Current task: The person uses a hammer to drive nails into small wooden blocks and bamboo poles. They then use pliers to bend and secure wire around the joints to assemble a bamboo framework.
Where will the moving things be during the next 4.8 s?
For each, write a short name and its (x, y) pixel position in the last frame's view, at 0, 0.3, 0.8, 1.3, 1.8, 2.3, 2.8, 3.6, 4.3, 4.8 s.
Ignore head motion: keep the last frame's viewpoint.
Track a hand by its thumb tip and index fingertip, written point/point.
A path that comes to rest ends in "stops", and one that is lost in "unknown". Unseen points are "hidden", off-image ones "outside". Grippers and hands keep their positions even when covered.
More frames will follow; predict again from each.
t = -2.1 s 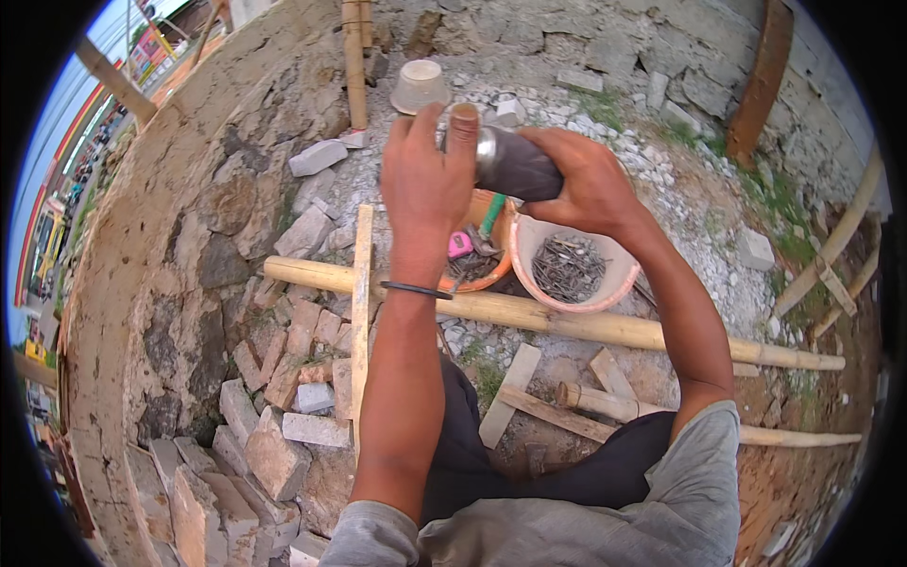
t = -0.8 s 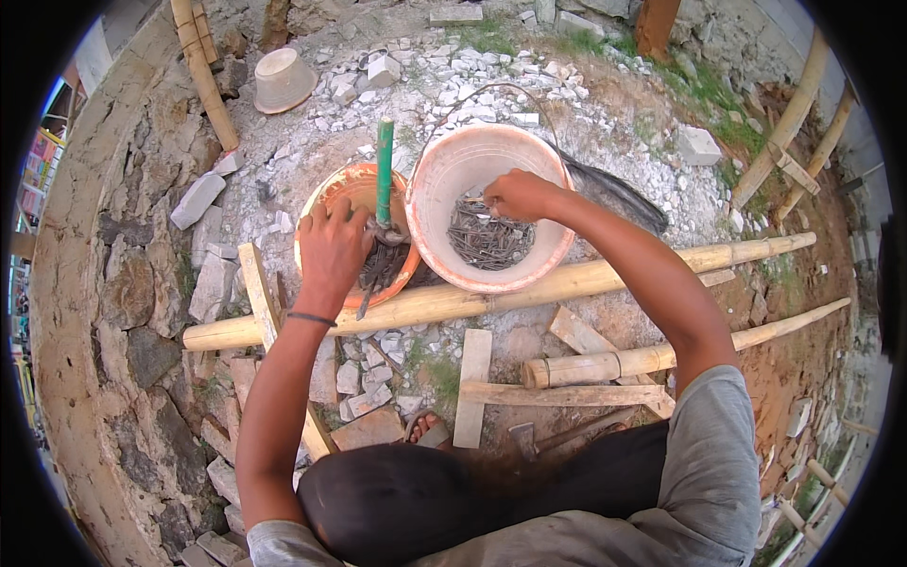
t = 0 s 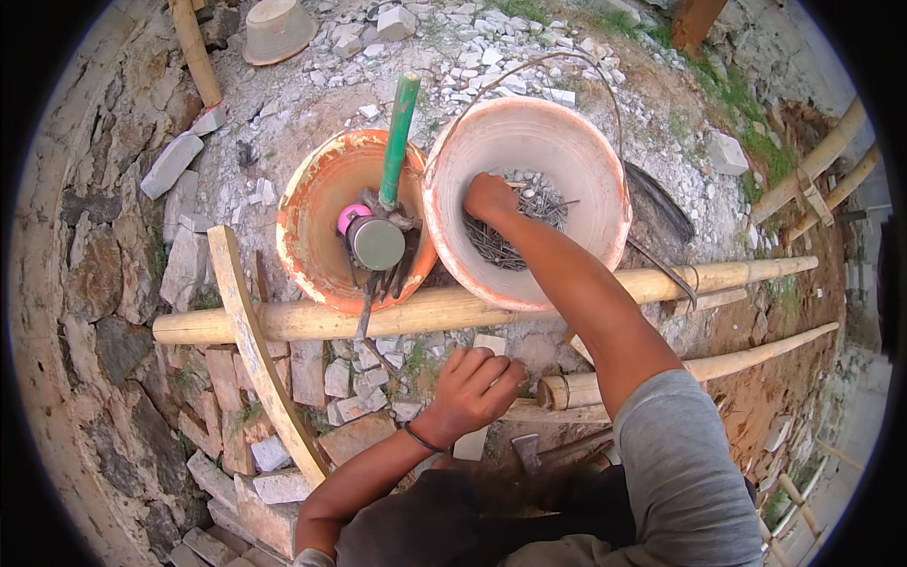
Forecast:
hatchet hammer with wooden handle: (560, 452) (560, 452) (560, 452) (560, 452) (545, 443) (547, 456) (565, 454) (534, 419) (528, 409) (514, 414)
small metal nail: hidden hidden hidden (523, 324) (457, 404) (452, 402) (465, 400) (471, 386) stops
left hand: (509, 375)/(518, 362) (492, 374)/(494, 359) (460, 338)/(457, 328) (518, 331)/(526, 312) (474, 399)/(471, 393) (464, 399)/(464, 394) (472, 395)/(473, 391) (469, 393)/(474, 384) stops
right hand: (475, 193)/(479, 192) (478, 189)/(478, 191) (479, 172)/(487, 170) (541, 326)/(545, 319) (574, 446)/(573, 438) (577, 478)/(580, 469) (582, 472)/(588, 458) (558, 458)/(565, 430) (555, 450)/(558, 422) (547, 451)/(546, 426)

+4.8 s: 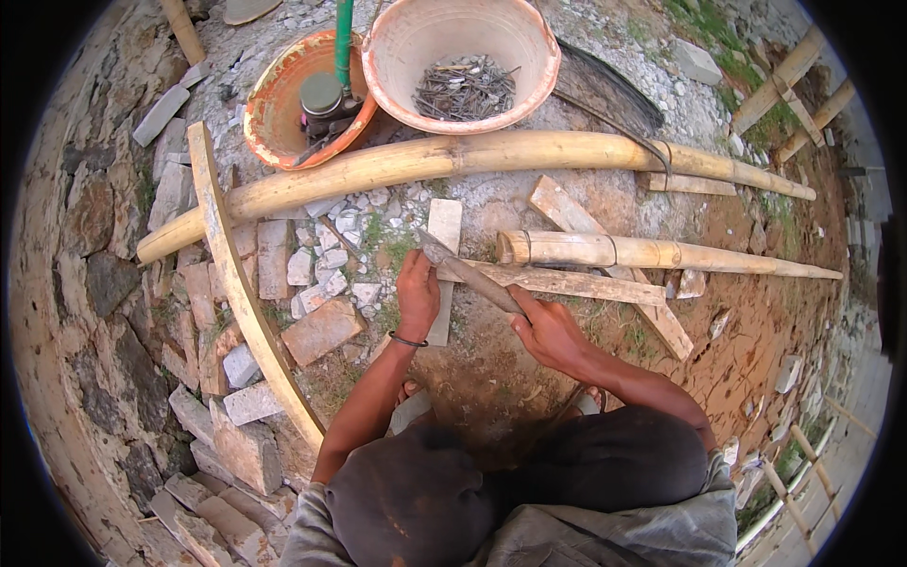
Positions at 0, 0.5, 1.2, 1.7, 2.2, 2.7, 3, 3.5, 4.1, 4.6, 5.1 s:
hatchet hammer with wooden handle: (475, 278) (488, 274) (479, 274) (478, 266) (499, 263) (588, 276) (487, 262) (490, 263) (613, 336) (490, 278) (483, 283)
long wooden slat: (556, 282) (556, 282) (548, 280) (550, 281) (553, 279) (537, 276) (551, 278) stops
left hand: (431, 266)/(434, 252) (431, 271)/(415, 246) (447, 288)/(435, 251) (448, 289)/(436, 253) (448, 288)/(439, 253) (449, 287)/(440, 253) (448, 285)/(441, 254) (450, 287)/(442, 255) (451, 292)/(443, 257) (450, 283)/(443, 249) (451, 283)/(443, 248)
right hand: (517, 321)/(512, 290) (524, 320)/(523, 288) (521, 319)/(519, 289) (521, 315)/(521, 278) (533, 322)/(534, 279) (555, 333)/(560, 283) (527, 309)/(527, 278) (533, 320)/(536, 287) (525, 329)/(538, 312) (522, 320)/(530, 306) (513, 315)/(526, 301)

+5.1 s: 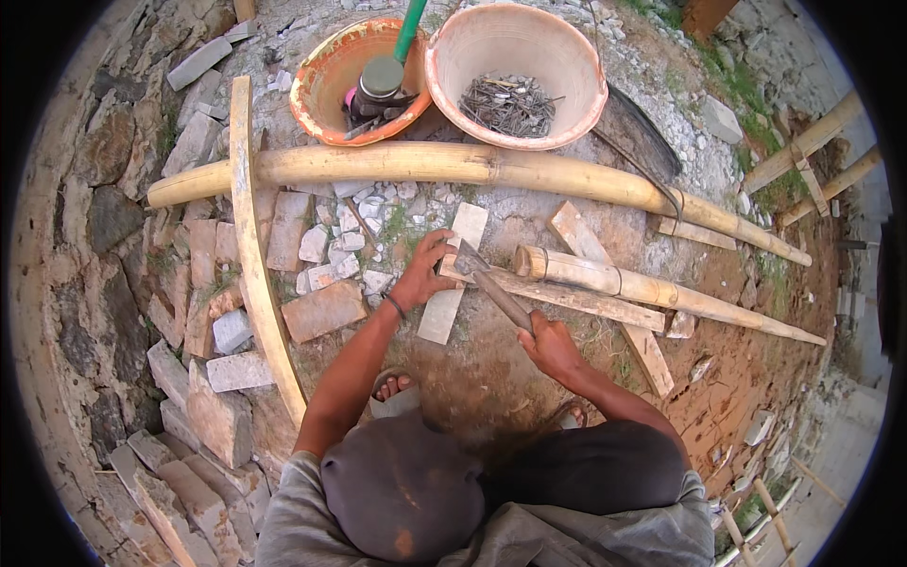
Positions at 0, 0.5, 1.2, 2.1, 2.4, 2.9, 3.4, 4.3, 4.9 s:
hatchet hammer with wooden handle: (496, 291) (501, 275) (634, 367) (572, 319) (504, 329) (494, 382) stops
long wooden slat: (557, 295) (556, 293) (553, 292) (532, 288) (554, 293) (544, 292) (538, 297) (548, 300) (562, 300)
left hand: (459, 287)/(459, 252) (460, 288)/(457, 255) (459, 288)/(459, 250) (456, 286)/(455, 256) (454, 284)/(446, 246) (457, 295)/(426, 246) (454, 293)/(427, 250) (463, 286)/(435, 243) (495, 250)/(483, 215)
right hand: (519, 325)/(532, 315) (524, 323)/(535, 312) (537, 340)/(541, 325) (535, 325)/(543, 316) (532, 377)/(539, 368) (621, 337)/(646, 313) (627, 338)/(642, 313) (639, 319)/(652, 294) (498, 95)/(487, 94)

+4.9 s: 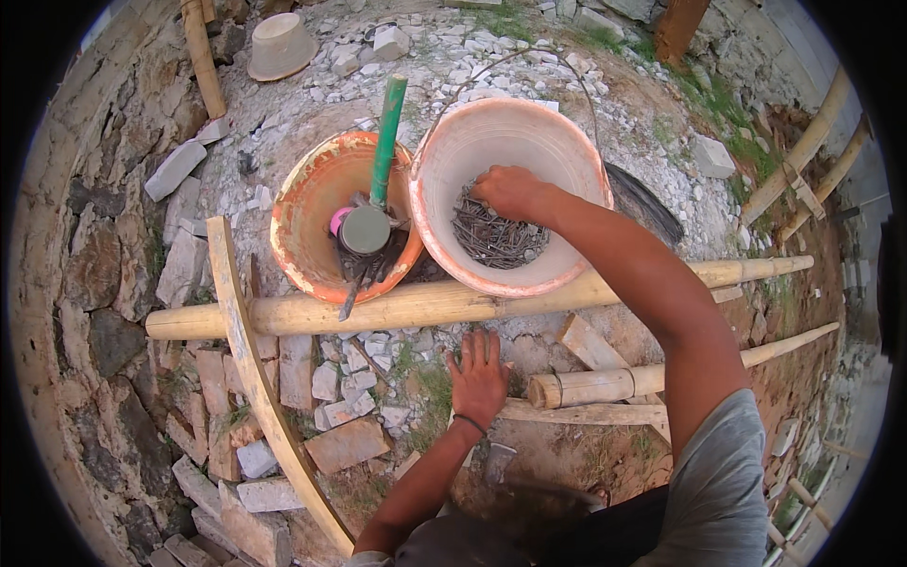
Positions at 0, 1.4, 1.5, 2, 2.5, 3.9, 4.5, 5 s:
hatchet hammer with wooden handle: (527, 481) (527, 481) (527, 481) (527, 481) (527, 481) (527, 481) (508, 460) (507, 464)
small metal nail: hidden hidden hidden hidden hidden (540, 448) (455, 414) (467, 418)
left hand: (506, 367)/(491, 334) (512, 369)/(497, 335) (511, 370)/(497, 335) (511, 371)/(496, 337) (512, 371)/(496, 337) (539, 448)/(542, 442) (448, 413)/(449, 403) (464, 418)/(465, 409)
right hand: (491, 202)/(479, 201) (479, 211)/(482, 207) (478, 205)/(481, 201) (477, 210)/(481, 206) (481, 217)/(481, 210) (551, 456)/(553, 451) (561, 494)/(564, 476) (553, 501)/(552, 496)

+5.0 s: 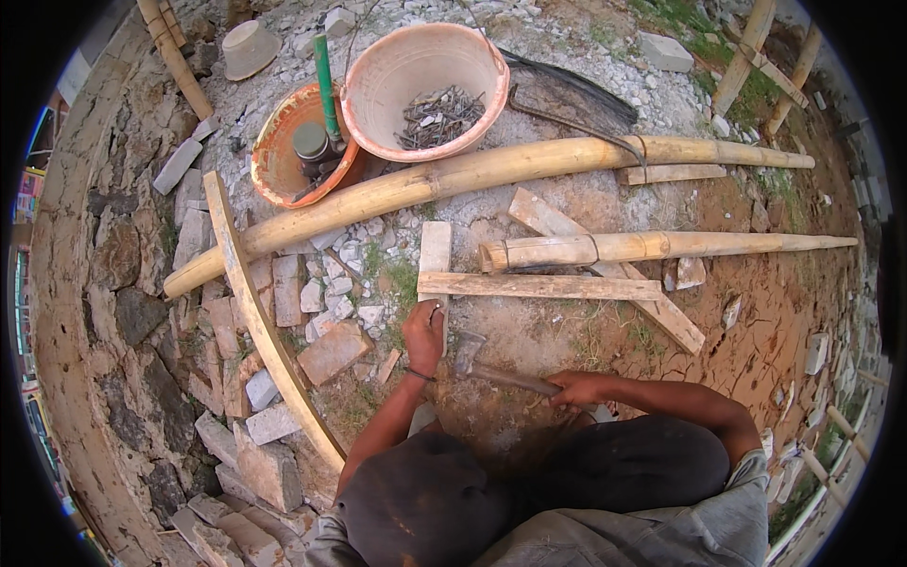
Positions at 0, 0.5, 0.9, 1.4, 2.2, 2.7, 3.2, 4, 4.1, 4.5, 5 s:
hatchet hammer with wooden handle: (503, 374) (525, 314) (496, 294) (516, 278) (484, 292) (479, 291) (486, 290) (491, 305) (490, 298) (489, 303) (492, 305)
small metal nail: (439, 310) (431, 283) (434, 283) hidden hidden hidden hidden hidden hidden hidden hidden
left hand: (437, 311)/(435, 301) (432, 287)/(433, 280) (434, 290)/(435, 282) (445, 313)/(413, 287) (453, 328)/(417, 307) stops
right hand: (548, 402)/(548, 399) (557, 354)/(559, 341) (529, 339)/(535, 318) (528, 334)/(535, 308) (521, 334)/(528, 317) (513, 339)/(522, 324) (516, 338)/(525, 323) (521, 343)/(529, 329) stops

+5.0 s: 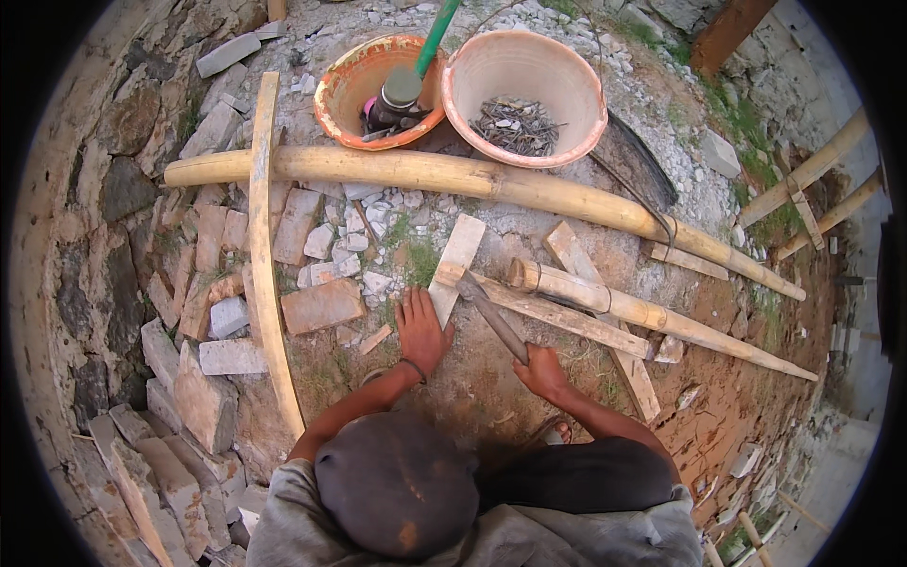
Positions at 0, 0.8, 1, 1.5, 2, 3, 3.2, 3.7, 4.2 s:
hatchet hammer with wooden handle: (495, 316) (721, 382) (493, 313) (491, 312) (492, 313) (492, 321) (510, 357) (531, 383) (531, 383)
short pale wooden block: (451, 274) (453, 275) (453, 273) (450, 273) (450, 272) (444, 274) (441, 271) (444, 278) (436, 293)
left hand: (449, 324)/(422, 290) (451, 325)/(424, 291) (450, 325)/(424, 291) (450, 325)/(423, 290) (451, 322)/(423, 289) (447, 324)/(417, 288) (437, 318)/(411, 283) (416, 288)/(439, 253) (433, 289)/(448, 264)
right hand: (515, 356)/(524, 352) (586, 356)/(588, 347) (513, 351)/(517, 345) (510, 350)/(514, 344) (515, 346)/(516, 333) (518, 364)/(521, 353) (548, 392)/(553, 375) (589, 337)/(590, 327) (587, 336)/(590, 328)

